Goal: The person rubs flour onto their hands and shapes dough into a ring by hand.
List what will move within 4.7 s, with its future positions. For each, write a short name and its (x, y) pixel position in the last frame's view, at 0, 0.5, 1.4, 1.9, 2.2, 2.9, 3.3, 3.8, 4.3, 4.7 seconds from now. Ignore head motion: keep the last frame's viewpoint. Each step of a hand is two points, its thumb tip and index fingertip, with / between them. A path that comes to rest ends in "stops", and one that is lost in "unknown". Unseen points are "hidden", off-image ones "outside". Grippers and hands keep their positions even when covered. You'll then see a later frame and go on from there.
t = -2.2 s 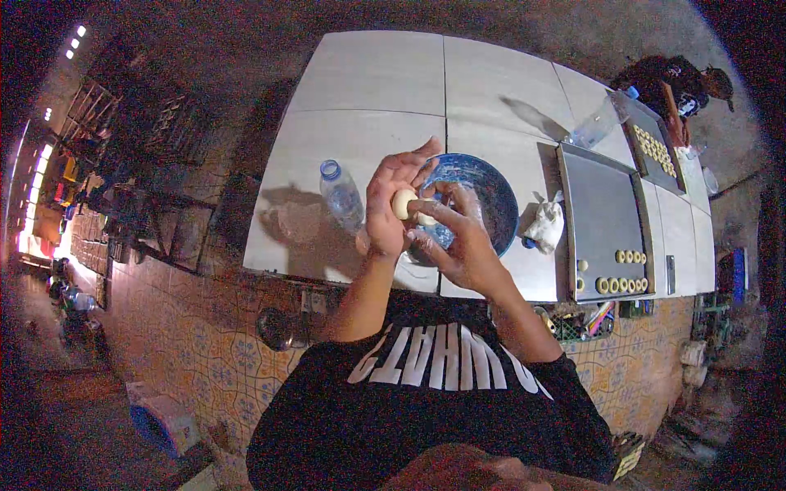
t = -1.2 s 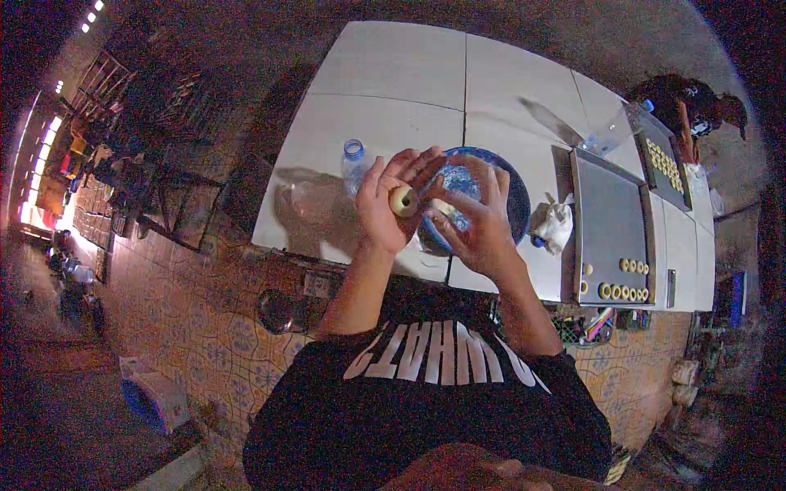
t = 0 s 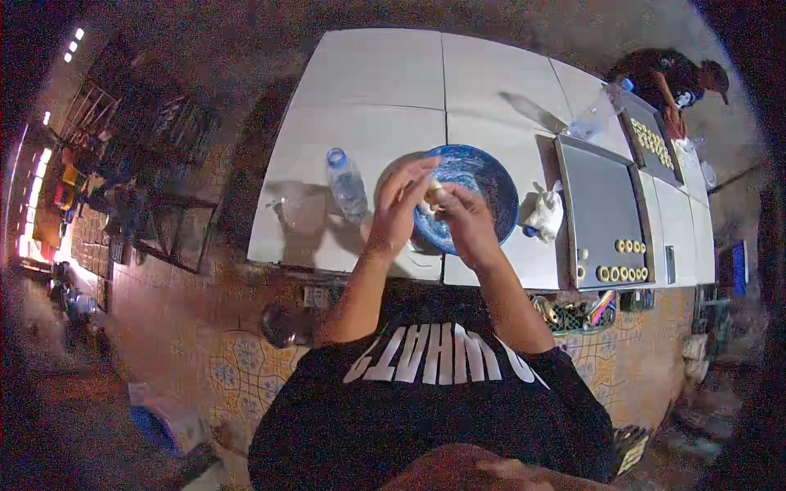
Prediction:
small pale dough ring: (434, 193) (456, 195) (462, 205) (466, 207) (465, 212) (434, 206) (430, 200) (439, 198) (425, 195) (424, 201)
left hand: (425, 175)/(433, 163) (452, 207)/(456, 177) (462, 209)/(467, 189) (460, 204)/(463, 195) (459, 198)/(461, 192) (434, 171)/(469, 177) (432, 169)/(454, 181) (438, 169)/(458, 183) (416, 163)/(438, 185) (416, 164)/(435, 183)
right hand: (437, 197)/(428, 195) (473, 189)/(453, 190) (476, 199)/(458, 203) (482, 202)/(467, 203) (482, 205)/(464, 204) (422, 237)/(437, 209) (416, 239)/(434, 214) (420, 232)/(441, 212) (420, 228)/(433, 206) (412, 233)/(427, 213)

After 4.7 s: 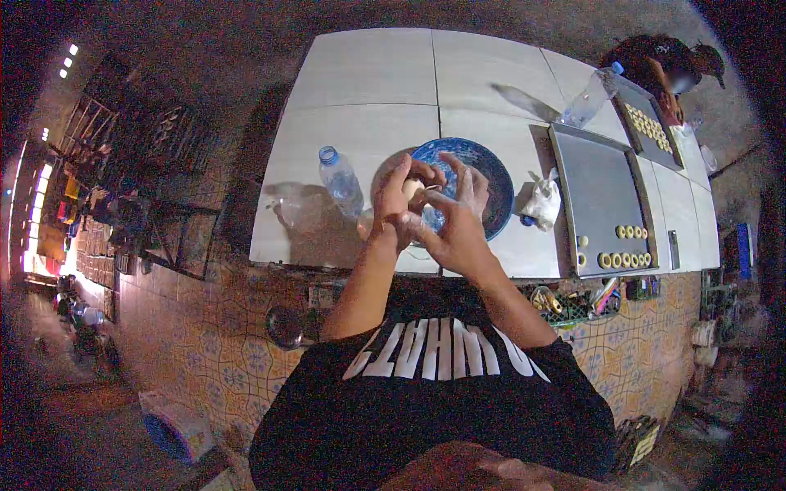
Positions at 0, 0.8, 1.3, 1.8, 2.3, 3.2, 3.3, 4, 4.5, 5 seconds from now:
small pale dough ring: (414, 191) (406, 195) (408, 188) (415, 185) (443, 177) (460, 175) (457, 173) (450, 167) (459, 171) (466, 173)
left hand: (404, 156)/(424, 174) (398, 160)/(414, 172) (410, 156)/(423, 170) (410, 150)/(424, 167) (423, 161)/(436, 154) (458, 188)/(448, 162) (465, 192)/(454, 160) (448, 168)/(447, 165) (452, 173)/(456, 169) (466, 183)/(466, 166)
right hand: (402, 223)/(417, 203) (396, 235)/(412, 204) (393, 235)/(413, 199) (402, 227)/(414, 194) (490, 162)/(438, 168) (479, 190)/(460, 177) (481, 194)/(458, 177) (459, 202)/(461, 177) (461, 195)/(472, 174) (475, 194)/(480, 172)

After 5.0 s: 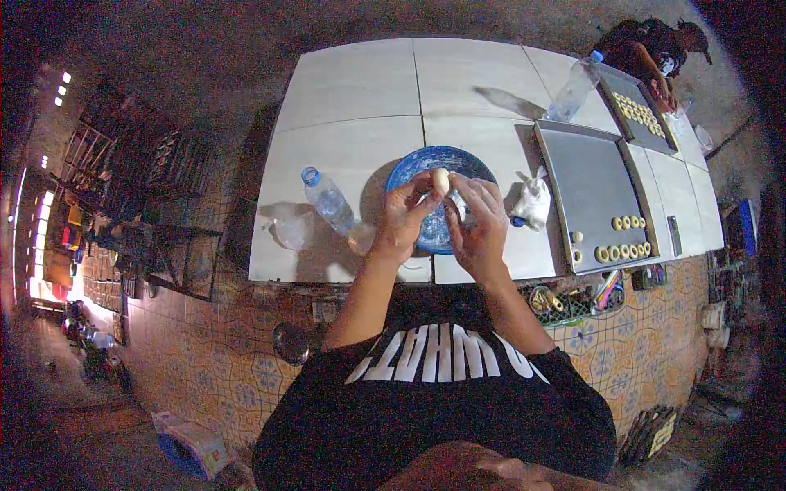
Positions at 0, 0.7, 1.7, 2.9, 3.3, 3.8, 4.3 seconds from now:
small pale dough ring: (441, 182) (438, 183) (455, 182) (507, 195) (507, 203) (506, 212) hidden
left hand: (442, 192)/(442, 175) (442, 192)/(442, 183) (448, 208)/(452, 190) (499, 216)/(504, 213) (476, 182)/(493, 191) (500, 210)/(503, 210) (484, 182)/(500, 199)
right hand: (451, 202)/(452, 180) (447, 207)/(451, 187) (457, 195)/(467, 184) (512, 191)/(495, 197) (484, 220)/(489, 194) (519, 192)/(496, 205) (483, 212)/(495, 191)

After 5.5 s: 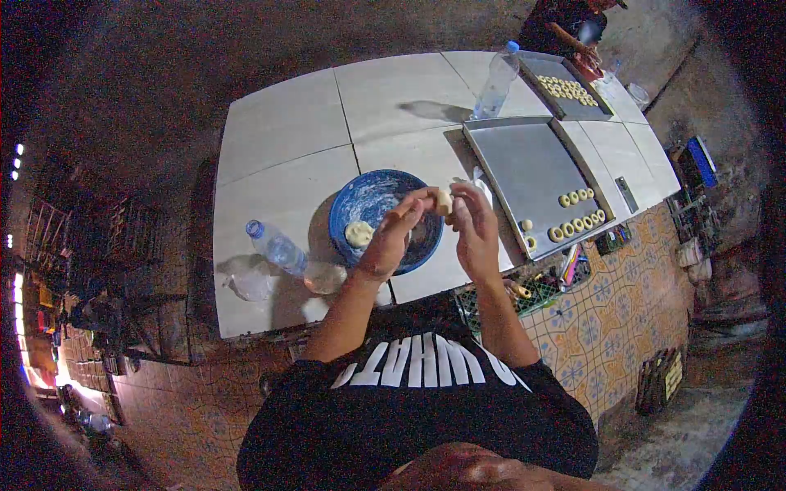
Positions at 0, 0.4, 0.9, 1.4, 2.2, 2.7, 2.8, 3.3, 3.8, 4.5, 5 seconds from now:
small pale dough ring: (443, 201) (442, 192) (446, 195) (446, 196) (444, 191) (464, 199) (467, 196) (464, 189) (456, 185) (449, 202) (448, 213)
left hand: (417, 198)/(441, 199) (423, 211)/(435, 195) (445, 223)/(443, 202) (435, 202)/(434, 176) (435, 198)/(436, 175) (457, 205)/(460, 182) (454, 208)/(459, 185) (461, 191)/(459, 185) (455, 193)/(451, 180) (441, 210)/(449, 190) (445, 218)/(451, 200)
right hand: (454, 201)/(449, 189) (438, 208)/(449, 193) (447, 206)/(455, 200) (452, 201)/(448, 190) (450, 197)/(454, 174) (469, 197)/(474, 184) (462, 201)/(468, 183) (465, 201)/(468, 180) (459, 198)/(464, 178) (455, 205)/(443, 205) (449, 219)/(441, 218)

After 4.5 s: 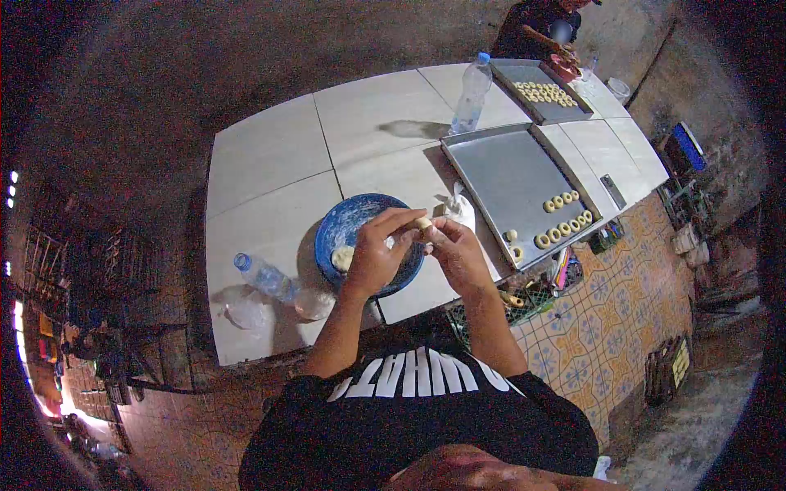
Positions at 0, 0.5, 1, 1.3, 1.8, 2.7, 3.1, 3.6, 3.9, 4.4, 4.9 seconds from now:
small pale dough ring: (424, 225) (423, 235) (426, 234) (418, 233) (419, 227) (417, 228) (409, 230) (404, 230) (400, 228) (393, 237) (387, 236)
left hand: (416, 233)/(422, 213) (419, 242)/(423, 223) (418, 240)/(424, 223) (405, 231)/(406, 219) (412, 235)/(412, 215) (407, 235)/(411, 217) (401, 234)/(404, 215) (397, 244)/(399, 216) (384, 248)/(391, 216) (385, 241)/(389, 217) (376, 244)/(381, 215)
right hand: (430, 227)/(419, 227) (425, 241)/(418, 240) (422, 235)/(414, 237) (425, 230)/(412, 232) (423, 223)/(410, 228) (416, 230)/(403, 231) (414, 229)/(400, 234) (417, 225)/(399, 229) (420, 221)/(399, 223) (407, 222)/(388, 234) (402, 219)/(383, 234)

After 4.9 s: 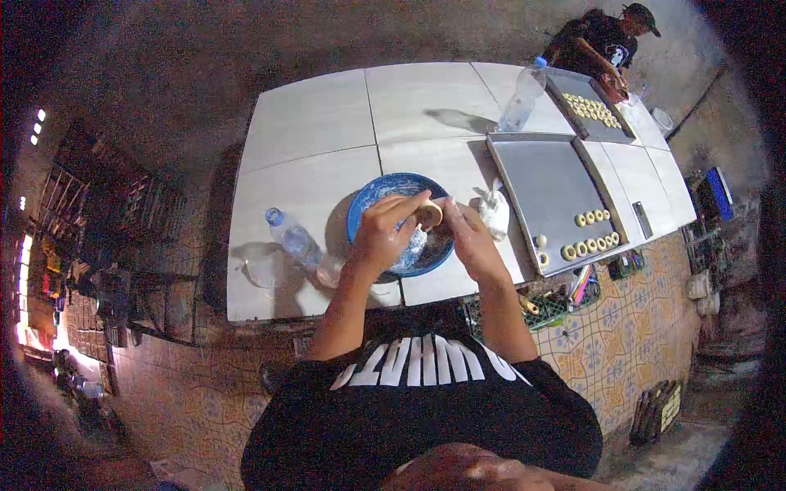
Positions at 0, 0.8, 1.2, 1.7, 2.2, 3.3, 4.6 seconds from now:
small pale dough ring: (429, 214) (427, 209) (429, 211) (427, 211) (421, 203) (409, 225) (330, 251)
left hand: (416, 219)/(427, 191) (422, 209)/(426, 196) (422, 216)/(424, 201) (422, 220)/(426, 202) (410, 206)/(409, 188) (411, 239)/(410, 207) (320, 228)/(335, 242)
right hand: (447, 199)/(425, 211) (435, 203)/(422, 213) (435, 204)/(422, 210) (434, 205)/(419, 210) (434, 209)/(421, 199) (433, 218)/(409, 218) (338, 272)/(338, 251)

